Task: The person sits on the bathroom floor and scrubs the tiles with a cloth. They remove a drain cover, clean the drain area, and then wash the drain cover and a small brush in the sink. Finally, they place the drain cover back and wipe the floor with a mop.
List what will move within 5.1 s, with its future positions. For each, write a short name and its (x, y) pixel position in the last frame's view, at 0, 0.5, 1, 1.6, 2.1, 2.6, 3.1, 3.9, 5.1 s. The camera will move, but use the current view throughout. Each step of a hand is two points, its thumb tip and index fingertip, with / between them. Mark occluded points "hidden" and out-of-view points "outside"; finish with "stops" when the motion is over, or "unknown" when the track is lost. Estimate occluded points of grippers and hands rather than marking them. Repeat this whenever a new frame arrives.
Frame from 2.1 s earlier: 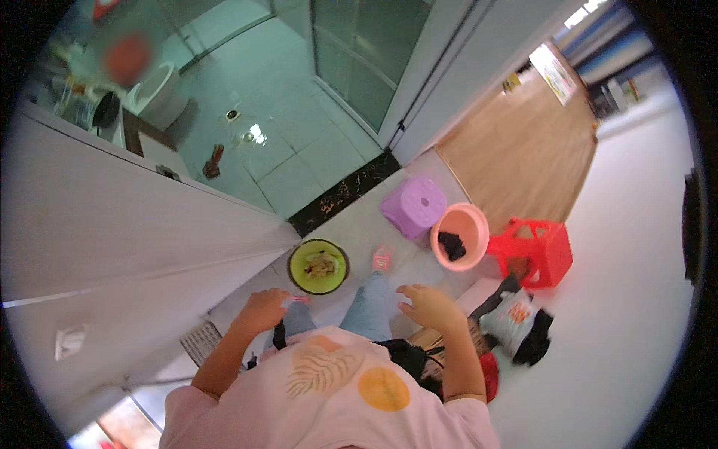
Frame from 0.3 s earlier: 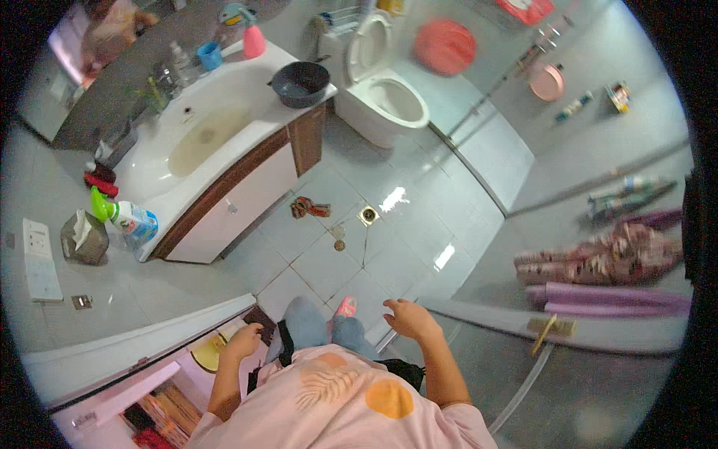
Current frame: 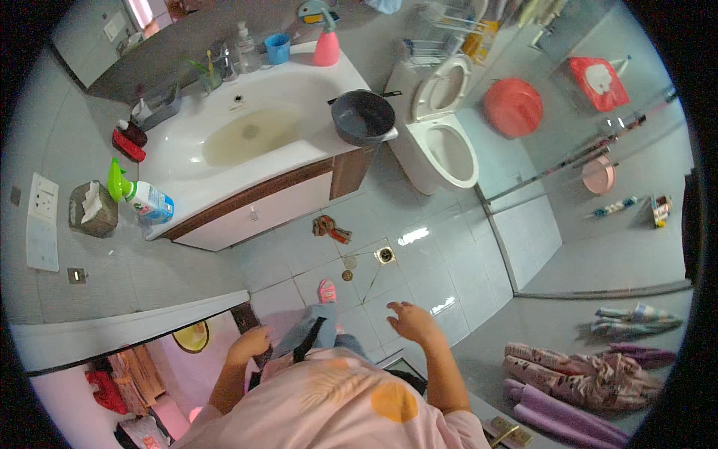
black narrow cleaning brush: (385, 95) (385, 95) (377, 98) (466, 121) (361, 248) (338, 267) (338, 264) (324, 193) (287, 126)
silver slotted drain cover: (350, 262) (350, 262) (350, 262) (350, 262) (350, 262) (348, 266) (348, 274) (346, 235) (238, 142)
small brown perforated drain strainer: (348, 275) (348, 275) (348, 275) (348, 275) (349, 274) (350, 284) (348, 293) (355, 198) hidden
left hand: (266, 335)/(269, 329) (290, 303)/(291, 297) (361, 321)/(356, 316) (363, 289)/(355, 290) (354, 279)/(349, 273) (358, 283)/(347, 285) (347, 295)/(348, 292) (312, 246)/(331, 225) (236, 145)/(242, 141)
right hand: (388, 318)/(389, 306) (430, 137)/(424, 132) (383, 98)/(376, 95) (466, 127)/(467, 133) (377, 244)/(374, 242) (356, 268)/(347, 258) (354, 270)/(354, 266) (364, 208)/(355, 196) (295, 136)/(297, 129)

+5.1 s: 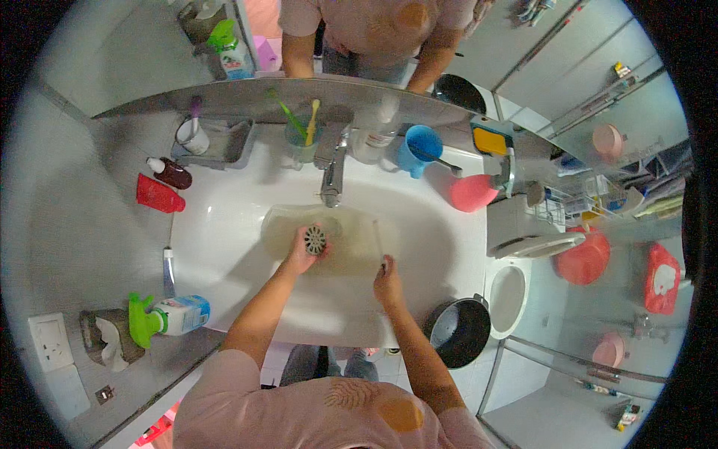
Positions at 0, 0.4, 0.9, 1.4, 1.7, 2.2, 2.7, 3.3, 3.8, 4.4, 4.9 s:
black narrow cleaning brush: (379, 247) (314, 251) (349, 244) (316, 249) (341, 235) (357, 237) (364, 241) (319, 247) (303, 257) (346, 236) (314, 246)
silver slotted drain cover: (314, 240) (306, 238) (296, 239) (306, 241) (299, 238) (327, 231) stops
left hand: (311, 229)/(319, 225) (294, 225)/(307, 221) (289, 229)/(302, 227) (297, 230)/(310, 231) (301, 233)/(306, 229) (333, 241)/(329, 220) (316, 225)/(317, 221) (297, 229)/(309, 229) (284, 231)/(298, 231) (294, 228)/(303, 232) (286, 223)/(307, 229)
right hand: (382, 269)/(388, 257) (334, 268)/(332, 256) (353, 264)/(352, 256) (325, 268)/(324, 262) (348, 257)/(348, 249) (364, 255)/(366, 249) (371, 260)/(372, 256) (327, 265)/(329, 266) (323, 271)/(325, 270) (357, 254)/(356, 262) (326, 265)/(326, 263)

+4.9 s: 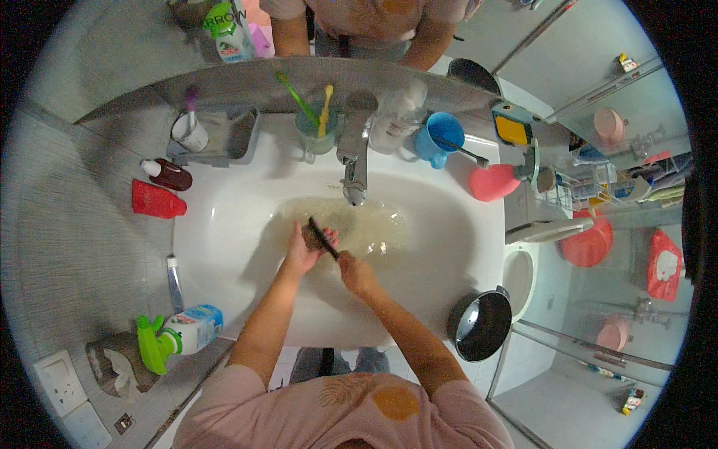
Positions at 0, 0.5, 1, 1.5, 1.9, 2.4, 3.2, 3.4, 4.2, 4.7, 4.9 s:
black narrow cleaning brush: (325, 241) (374, 231) (350, 236) (372, 224) (353, 237) (366, 258) (436, 401) (443, 399) (411, 369) stops
silver slotted drain cover: (340, 221) (337, 224) (319, 219) (315, 234) (326, 234) (318, 238) (391, 360) (428, 392) (393, 320) (397, 335) (395, 342)
small brown perforated drain strainer: (314, 236) (313, 234) (311, 232) (305, 241) hidden hidden (350, 308) hidden hidden hidden hidden
left hand: (294, 219)/(317, 224) (336, 230)/(324, 209) (314, 224)/(317, 211) (309, 228)/(318, 216) (315, 218)/(326, 219) (309, 244)/(319, 227) (361, 317)/(365, 295) (391, 363)/(402, 345) (381, 313)/(386, 309) (385, 331)/(388, 328) (384, 337)/(386, 333)
right hand: (339, 261)/(339, 259) (382, 250)/(385, 249) (362, 252)/(362, 252) (378, 245)/(380, 248) (362, 255)/(365, 257) (377, 278)/(376, 275) (438, 405)/(436, 399) (439, 409)/(440, 403) (402, 377)/(407, 375) (393, 351)/(393, 348) (385, 343)/(384, 340)

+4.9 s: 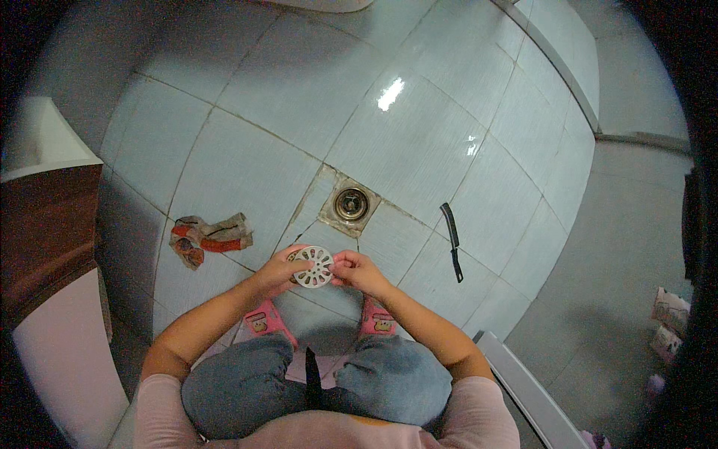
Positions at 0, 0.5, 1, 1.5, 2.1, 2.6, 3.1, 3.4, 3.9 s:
silver slotted drain cover: (313, 266) (347, 271) (347, 259) (339, 264) (335, 268) (336, 260) (337, 253) (337, 249) (349, 200)
small brown perforated drain strainer: hidden (290, 247) (304, 242) (316, 240) (327, 243) (346, 204) (349, 201) (350, 201) hidden
left hand: (309, 265)/(313, 249) (293, 246)/(296, 239) (304, 242)/(309, 235) (310, 243)/(312, 233) (317, 244)/(317, 234) (314, 256)/(313, 248) (315, 253)/(314, 247) (322, 252)/(323, 244) (315, 251)/(314, 247)
right hand: (331, 267)/(328, 260) (354, 259)/(349, 260) (342, 247)/(353, 250) (336, 247)/(339, 241) (324, 257)/(337, 223) (344, 219)/(363, 189) (339, 217)/(356, 205) (342, 228)/(339, 235) (362, 200)/(363, 198)

